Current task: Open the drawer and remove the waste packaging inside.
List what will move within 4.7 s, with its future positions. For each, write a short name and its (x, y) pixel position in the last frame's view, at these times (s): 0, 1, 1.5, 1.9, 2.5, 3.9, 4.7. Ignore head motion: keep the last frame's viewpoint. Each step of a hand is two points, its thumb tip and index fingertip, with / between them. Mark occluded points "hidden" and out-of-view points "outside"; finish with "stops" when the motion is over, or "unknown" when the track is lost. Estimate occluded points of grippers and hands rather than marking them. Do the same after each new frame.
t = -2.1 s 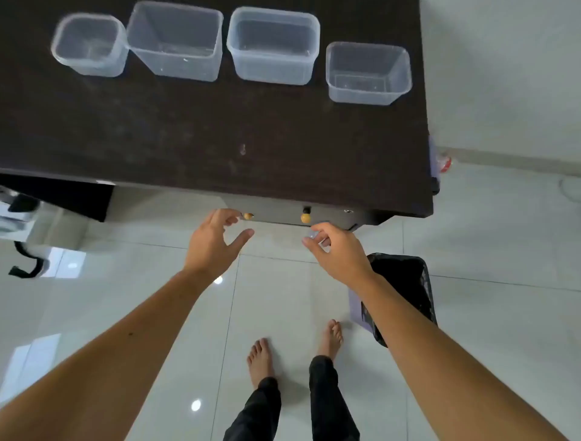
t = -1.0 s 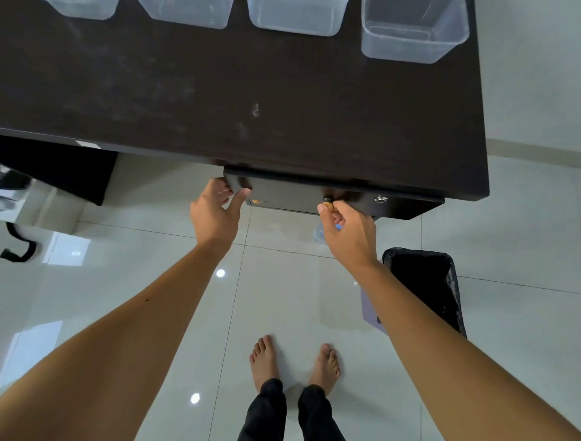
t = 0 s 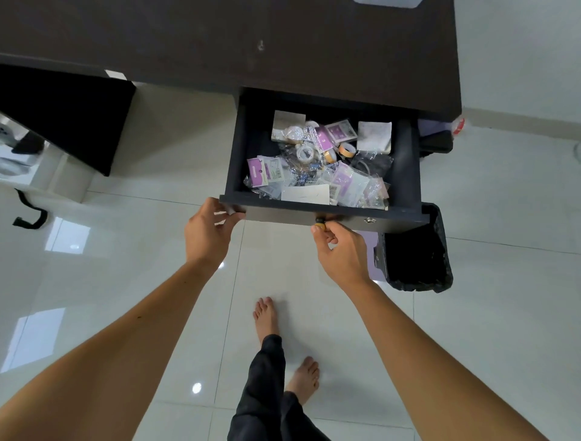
bunch of clear and purple plastic packaging: (313, 159) (313, 159) (311, 168) (312, 171) (310, 176) (284, 191) (284, 183)
clear packet with lilac label: (350, 185) hidden hidden hidden hidden (348, 190) (361, 143)
left hand: (240, 213)/(228, 210) (277, 176)/(260, 146) (294, 150)/(283, 122) (300, 151)/(280, 126) (286, 165)/(286, 159) (290, 160)/(293, 155) (285, 151)/(289, 144)
right hand: (318, 226)/(322, 237) (326, 191)/(329, 184) (315, 164)/(325, 164) (328, 169)/(325, 166) (319, 167)/(328, 141) (341, 196)/(344, 185) (371, 145)/(371, 143)

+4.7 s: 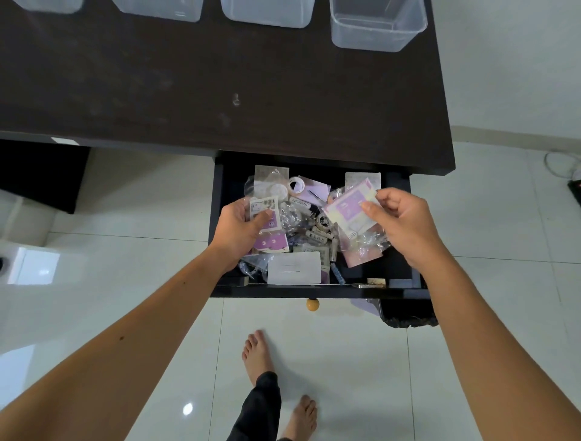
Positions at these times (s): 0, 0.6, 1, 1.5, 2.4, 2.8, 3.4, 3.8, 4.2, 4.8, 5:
bunch of clear and purple plastic packaging: (269, 221) (288, 227) (267, 207) (285, 206) (268, 206) (246, 205) (210, 203) (180, 207) (182, 211) (192, 215) (199, 213)
clear packet with lilac label: (354, 211) (300, 220) (278, 202) (296, 202) hidden hidden hidden hidden hidden hidden hidden
white paper card: (294, 268) (294, 268) (294, 269) (339, 236) (282, 208) (262, 204) (227, 199) (196, 201) (199, 205) (207, 208) (214, 206)
purple-topped plastic packets: hidden hidden (368, 237) (368, 237) (357, 240) (334, 250) (316, 269) (257, 243) (249, 254) (251, 265) (257, 263)
left hand: (270, 211)/(274, 205) (297, 213)/(287, 218) (263, 198)/(263, 192) (282, 196)/(281, 194) (266, 212)/(265, 200) (248, 211)/(247, 198) (214, 207)/(212, 197) (185, 210)/(183, 198) (187, 216)/(185, 209) (195, 219)/(191, 215) (201, 218)/(198, 208)
right hand: (364, 205)/(363, 202) (306, 213)/(314, 204) (311, 264)/(312, 253) (349, 214)/(344, 211) (346, 246)/(351, 213) (327, 253)/(325, 241) (320, 266)/(321, 255) (268, 246)/(265, 205) (271, 251)/(272, 232) (269, 259)/(273, 242) (282, 251)/(282, 235)

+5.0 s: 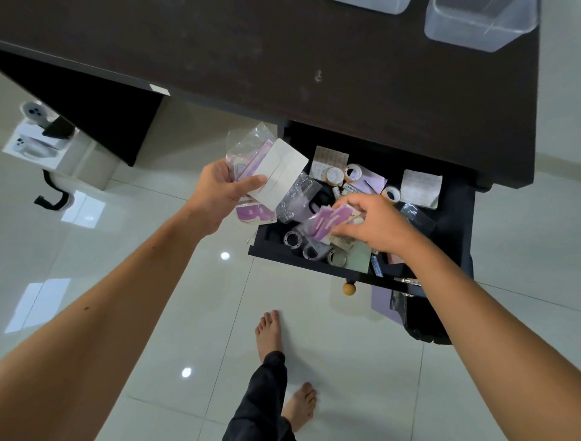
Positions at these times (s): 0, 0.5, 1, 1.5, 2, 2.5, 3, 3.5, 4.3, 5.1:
bunch of clear and purple plastic packaging: (263, 177) (308, 166) (368, 196) (319, 172) (300, 162) (301, 166) (362, 198) (427, 225) (517, 296) (426, 292)
white paper card: (279, 174) (328, 163) (376, 181) (320, 151) (299, 139) (294, 144) (363, 182) (450, 198) outside (467, 288)
purple-topped plastic packets: (329, 225) (400, 200) (404, 200) (352, 170) (332, 155) (326, 160) (393, 201) (476, 221) outside (468, 301)
clear plastic wrapper: (418, 218) (413, 221) (408, 223) (403, 226) (401, 231) (404, 229) (414, 247) (465, 260) hidden hidden
left hand: (264, 183)/(262, 173) (312, 174)/(310, 161) (385, 212)/(371, 201) (334, 182)/(324, 168) (315, 169)/(309, 155) (308, 173)/(301, 161) (372, 208)/(358, 197) (453, 222)/(447, 211) (574, 309)/(557, 290) (462, 296)/(439, 272)
right hand: (332, 231)/(334, 216) (394, 205)/(398, 188) (393, 201)/(406, 196) (400, 252)/(407, 215) (390, 258)/(416, 210) (379, 254)/(402, 222) (432, 231)/(431, 221) (477, 227)/(479, 212) outside (481, 305)/(491, 300)

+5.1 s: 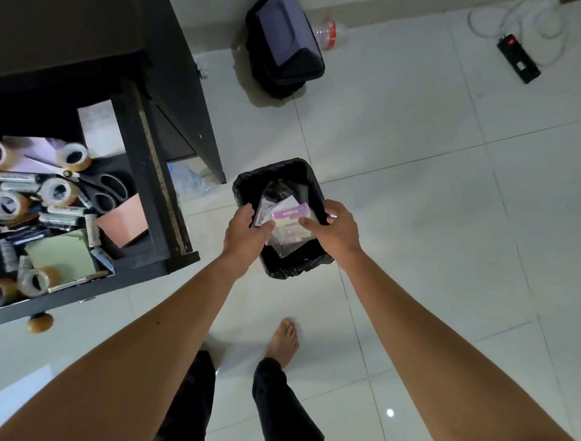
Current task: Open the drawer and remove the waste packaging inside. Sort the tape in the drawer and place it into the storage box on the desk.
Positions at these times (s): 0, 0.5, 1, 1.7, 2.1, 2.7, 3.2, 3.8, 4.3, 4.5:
small tape roll: (11, 206) (11, 206) (11, 206) (11, 206) (11, 206) (5, 209) (0, 222) outside outside outside
small tape roll: (58, 193) (58, 193) (58, 193) (58, 193) (58, 193) (5, 204) (16, 203) outside outside outside
left hand: (274, 221)/(252, 205) (282, 220)/(265, 200) (177, 167)/(174, 134) outside outside outside outside outside outside outside
right hand: (298, 219)/(318, 205) (305, 223)/(323, 207) (222, 146)/(249, 110) (68, 205)/(74, 177) (68, 199)/(73, 177) (4, 222)/outside (19, 219)/(5, 184) outside outside outside

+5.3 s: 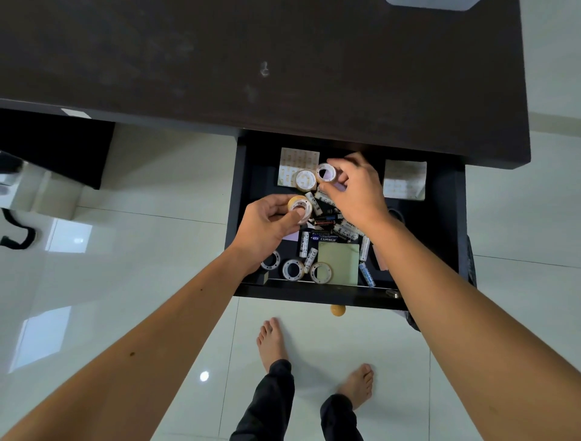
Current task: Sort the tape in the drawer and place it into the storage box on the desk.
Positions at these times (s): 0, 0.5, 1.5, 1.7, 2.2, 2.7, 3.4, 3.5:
small tape roll: (299, 209) (298, 208) (296, 205) (296, 202) (319, 201) (316, 204) (296, 199) (296, 198)
small tape roll: (326, 173) (312, 204) (298, 205) (299, 203) hidden hidden hidden hidden
small tape roll: (305, 180) (305, 180) (307, 182) (320, 181) (333, 203) (324, 208) (303, 201) (303, 201)
small tape roll: (373, 190) (373, 190) (373, 190) (373, 190) (373, 190) (373, 190) (334, 254) (327, 270)
left hand: (302, 212)/(298, 200) (297, 202)/(301, 200) (295, 201)/(291, 198) (295, 198)/(291, 196) (329, 205)/(317, 195) (325, 209)/(313, 199) (303, 205)/(293, 186) (303, 205)/(293, 187)
right hand: (321, 186)/(329, 161) (313, 220)/(313, 188) (307, 194)/(302, 172) (319, 192)/(320, 166) (331, 216)/(330, 187) (369, 198)/(378, 176) (335, 247)/(324, 231) (325, 265)/(312, 251)

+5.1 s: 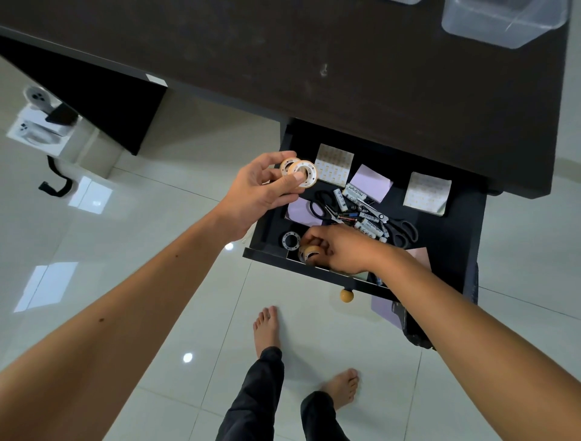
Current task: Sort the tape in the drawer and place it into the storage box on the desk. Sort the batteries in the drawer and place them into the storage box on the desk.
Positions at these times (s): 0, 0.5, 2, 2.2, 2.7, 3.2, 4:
small tape roll: (297, 171) (293, 173) (253, 83) (218, 27) outside outside hidden
small tape roll: (305, 174) (301, 176) (261, 85) (229, 31) outside hidden hidden
small tape roll: (313, 253) (300, 241) (301, 150) (277, 61) outside outside hidden
small tape roll: (310, 253) (298, 241) (296, 147) (272, 58) outside outside hidden
small tape roll: (307, 254) (295, 240) (292, 144) (267, 56) outside outside hidden
small tape roll: (290, 241) (291, 239) (287, 141) (262, 54) outside outside hidden
left hand: (300, 179)/(295, 162) (297, 180)/(291, 163) (253, 90)/(250, 71) (220, 30)/(216, 16) outside outside outside
right hand: (310, 261)/(303, 247) (298, 248)/(293, 240) (296, 156)/(290, 133) (273, 69)/(268, 44) outside outside outside

